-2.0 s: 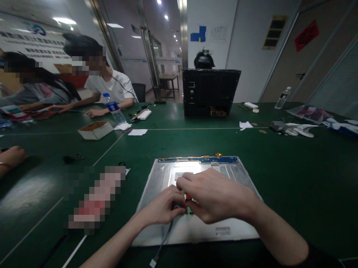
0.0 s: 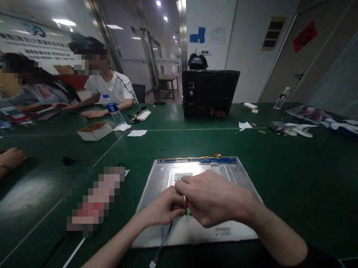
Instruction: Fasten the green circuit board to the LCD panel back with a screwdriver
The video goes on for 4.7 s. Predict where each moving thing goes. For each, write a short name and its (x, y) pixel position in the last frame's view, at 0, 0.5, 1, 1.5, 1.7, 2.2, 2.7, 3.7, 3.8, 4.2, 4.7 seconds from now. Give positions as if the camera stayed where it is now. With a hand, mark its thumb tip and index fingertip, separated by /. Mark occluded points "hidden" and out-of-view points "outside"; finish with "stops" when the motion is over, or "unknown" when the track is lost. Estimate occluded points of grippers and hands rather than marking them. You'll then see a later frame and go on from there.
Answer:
orange-handled screwdriver: (185, 204) (185, 201) (185, 199) (184, 202) (186, 200) (185, 203) (185, 199) (185, 204) (184, 205) (185, 195) (185, 201)
right hand: (189, 211)/(184, 200) (186, 209)/(184, 200) (181, 205)/(182, 196) (183, 205)/(181, 198) (180, 205)/(182, 196) (186, 209)/(183, 200) (181, 204)/(184, 196) (188, 210)/(179, 199) (190, 212)/(178, 200) (181, 199)/(183, 191) (183, 207)/(181, 196)

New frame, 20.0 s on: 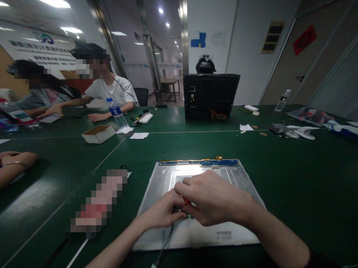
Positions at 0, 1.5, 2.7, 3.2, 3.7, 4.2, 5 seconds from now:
orange-handled screwdriver: (186, 202) (186, 199) (186, 200) (186, 200) (187, 202) (189, 200) (194, 191)
right hand: (185, 209)/(184, 201) (182, 205)/(185, 200) (180, 205)/(185, 197) (181, 206)/(185, 198) (183, 209)/(185, 199) (184, 205)/(187, 200) (192, 197)/(194, 192)

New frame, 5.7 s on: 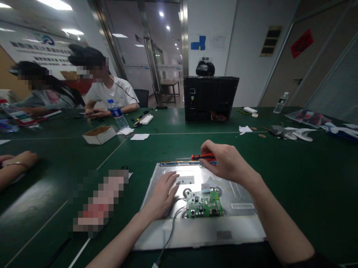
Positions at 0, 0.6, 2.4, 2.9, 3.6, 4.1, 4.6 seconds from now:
orange-handled screwdriver: (196, 157) (215, 164) hidden (213, 164) (225, 153) (227, 158) (220, 168)
left hand: (177, 186)/(181, 178) (178, 187)/(177, 175) (210, 187)/(212, 188) stops
right hand: (203, 161)/(201, 154) (220, 165)/(218, 172) unknown

